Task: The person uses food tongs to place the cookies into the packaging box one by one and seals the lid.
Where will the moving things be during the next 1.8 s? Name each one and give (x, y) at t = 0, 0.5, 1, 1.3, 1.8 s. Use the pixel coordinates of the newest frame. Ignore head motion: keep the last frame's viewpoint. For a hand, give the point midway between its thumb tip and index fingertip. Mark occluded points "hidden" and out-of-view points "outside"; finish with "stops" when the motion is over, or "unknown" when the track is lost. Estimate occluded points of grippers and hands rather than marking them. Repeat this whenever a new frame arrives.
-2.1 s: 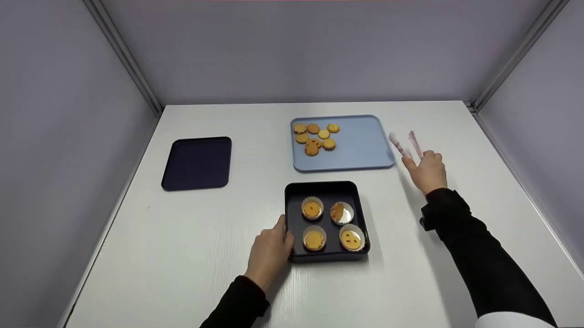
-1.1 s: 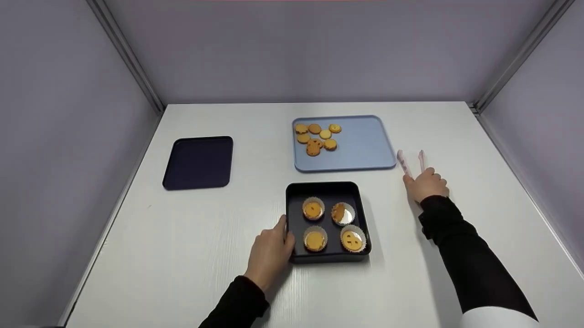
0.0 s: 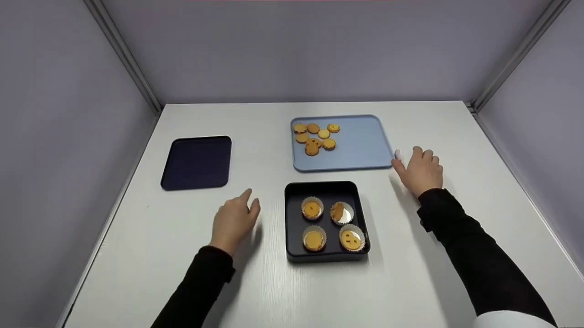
dark navy square lid: (196, 162) (196, 162) (197, 167) (199, 171) (233, 147)
left hand: (252, 196) (217, 182) (213, 190) (216, 188) (222, 159)
right hand: (405, 155) (391, 154) (386, 154) (383, 155) (372, 156)

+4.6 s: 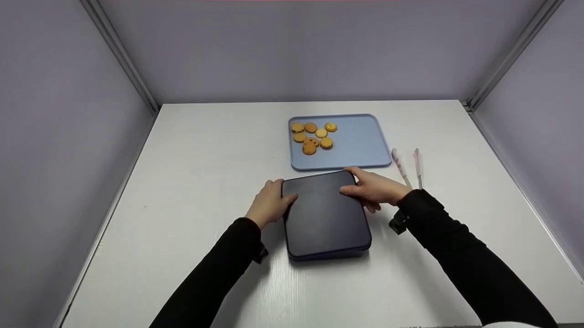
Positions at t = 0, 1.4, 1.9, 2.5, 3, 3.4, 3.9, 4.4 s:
dark navy square lid: (325, 212) (324, 207) (322, 204) stops
dark square cookie box: (325, 220) (325, 214) (323, 211) stops
left hand: (288, 188) (289, 181) (313, 222) (313, 221) unknown
right hand: (340, 180) (342, 179) (345, 179) (339, 213) (336, 222) (335, 225) stops

